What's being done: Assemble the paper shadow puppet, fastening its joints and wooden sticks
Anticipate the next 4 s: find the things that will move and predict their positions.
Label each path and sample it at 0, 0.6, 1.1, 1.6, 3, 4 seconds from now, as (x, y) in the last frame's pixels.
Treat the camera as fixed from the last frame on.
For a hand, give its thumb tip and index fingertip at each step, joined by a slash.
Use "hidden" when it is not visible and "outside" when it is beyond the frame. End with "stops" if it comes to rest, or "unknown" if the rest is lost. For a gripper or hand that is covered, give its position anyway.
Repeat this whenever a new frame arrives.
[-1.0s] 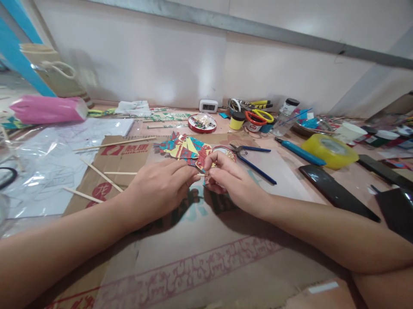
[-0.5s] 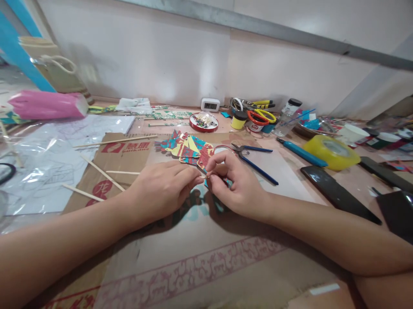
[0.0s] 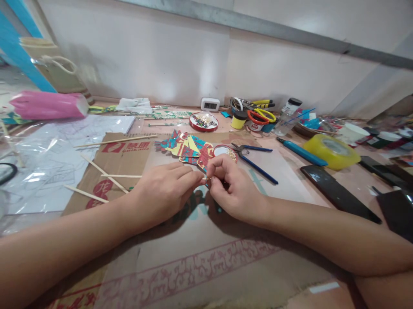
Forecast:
blue-handled pliers: (250, 157) (250, 157) hidden hidden (222, 176) (222, 178)
bare wooden stick: (132, 177) (132, 168) (133, 168) (134, 171) (139, 165) (140, 172)
left hand: (200, 181)/(198, 184) (198, 173)/(195, 172) (196, 167)/(193, 169) (197, 170)/(196, 170) (200, 174)/(199, 173) (202, 177)/(200, 176)
right hand: (212, 184)/(208, 177) (213, 163)/(212, 160) unknown

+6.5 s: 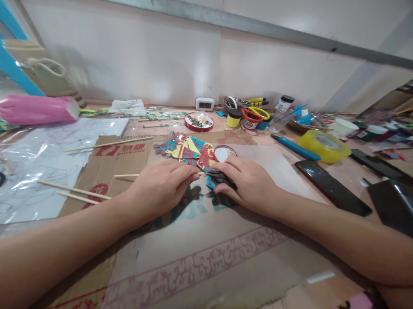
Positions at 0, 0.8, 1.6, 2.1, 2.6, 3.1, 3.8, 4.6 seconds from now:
colorful paper shadow puppet: (196, 150) (196, 150) (187, 144) (191, 143) stops
blue-handled pliers: (221, 176) (244, 153) (248, 151) stops
bare wooden stick: (134, 176) (130, 173) (129, 173) (132, 167) (132, 174) (129, 167) (131, 174) (130, 169)
left hand: (198, 175)/(193, 177) (194, 169)/(191, 169) (189, 169)/(187, 174) (191, 169)/(192, 172) (191, 172)/(188, 181) (189, 177)/(192, 177) (191, 175)/(190, 180) (192, 176)/(193, 177)
right hand: (213, 190)/(213, 166) (226, 147)/(223, 135) (200, 169)/(198, 167) (206, 174)/(196, 165) (207, 176)/(199, 171) (202, 177)/(199, 168) (207, 180)/(197, 172) (205, 172)/(201, 166)

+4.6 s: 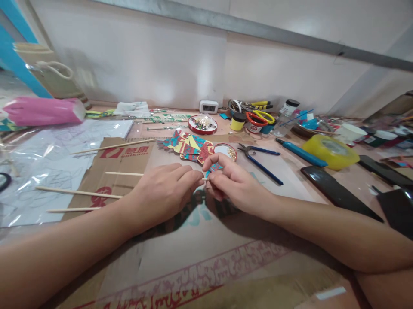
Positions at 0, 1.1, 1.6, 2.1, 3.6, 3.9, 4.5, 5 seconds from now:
left hand: (197, 182)/(197, 182) (194, 179)/(191, 188) (198, 184)/(194, 189) (195, 186)/(199, 182) (197, 178)/(197, 178) (201, 180)/(197, 181) (202, 180)/(198, 180) (200, 184)/(196, 187)
right hand: (210, 178)/(206, 172) (213, 188)/(206, 180) (214, 189)/(204, 183) (209, 189)/(205, 176) (209, 175)/(208, 175) (214, 176)/(212, 171) (215, 175)/(210, 169) (210, 187)/(205, 178)

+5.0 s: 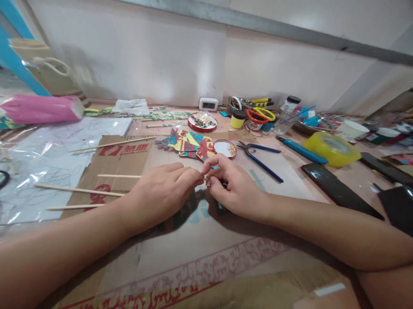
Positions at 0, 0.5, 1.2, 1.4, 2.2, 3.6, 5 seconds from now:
bare wooden stick: (133, 177) (130, 171) (137, 173) (135, 174) (130, 173) (131, 171) (141, 139)
left hand: (199, 181)/(195, 184) (196, 182)/(196, 183) (202, 180)/(195, 183) (198, 180)/(197, 184) (198, 177)/(196, 176) (192, 167)/(187, 171) (194, 170)/(208, 175)
right hand: (210, 184)/(204, 175) (207, 180)/(204, 169) (211, 185)/(206, 175) (212, 184)/(207, 176) (207, 173)/(206, 170) (236, 184)/(234, 188) (219, 237)/(221, 238)

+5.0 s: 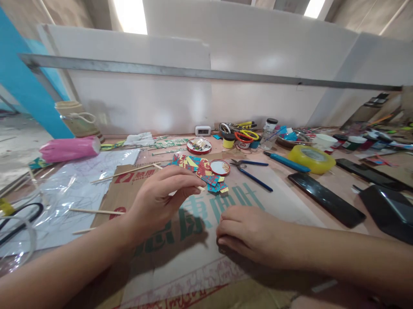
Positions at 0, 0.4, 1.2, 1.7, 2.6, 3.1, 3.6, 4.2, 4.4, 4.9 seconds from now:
bare wooden stick: (159, 167) (178, 149) (178, 153) (138, 191) (230, 239) hidden hidden hidden hidden hidden
left hand: (194, 185)/(204, 188) (173, 156)/(182, 155) (175, 160)/(175, 163) (189, 185)/(183, 189) (233, 257)/(230, 249) (148, 146)/(145, 145) (165, 155)/(163, 150) (166, 151)/(165, 148) (166, 153)/(166, 150) (165, 148)/(163, 142)
right hand: (219, 241)/(222, 244) (228, 203)/(227, 204) (230, 222)/(226, 216) unknown

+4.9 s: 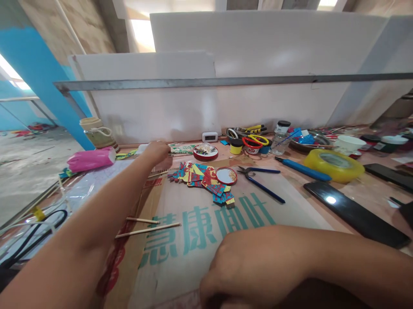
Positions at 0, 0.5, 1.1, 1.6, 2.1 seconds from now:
wooden stick in green-printed wrapper: (176, 151) (184, 128) (213, 175) (211, 186) (188, 168)
left hand: (172, 155)/(171, 150) (166, 154)/(167, 153) (192, 198)/(193, 206) (186, 194)/(188, 194) (148, 151)/(143, 142)
right hand: outside (235, 174)/(231, 181) (222, 161)/(208, 176) (216, 182)/(203, 193) (211, 177)/(212, 183)

